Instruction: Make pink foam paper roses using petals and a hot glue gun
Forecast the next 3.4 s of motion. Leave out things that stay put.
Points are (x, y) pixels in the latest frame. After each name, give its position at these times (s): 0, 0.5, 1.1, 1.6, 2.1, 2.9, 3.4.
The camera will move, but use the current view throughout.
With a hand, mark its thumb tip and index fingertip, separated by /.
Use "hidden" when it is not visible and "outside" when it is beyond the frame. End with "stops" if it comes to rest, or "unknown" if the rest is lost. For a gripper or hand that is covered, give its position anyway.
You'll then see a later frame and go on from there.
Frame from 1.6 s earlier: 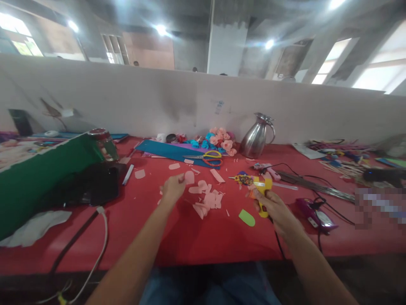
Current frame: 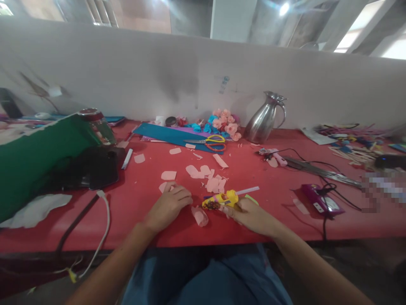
right hand: (223, 208)/(224, 215) (219, 210)/(215, 209) (220, 208)/(215, 207) (218, 211)/(220, 217) (219, 209)/(215, 208) (219, 208)/(213, 209) (220, 208)/(219, 210)

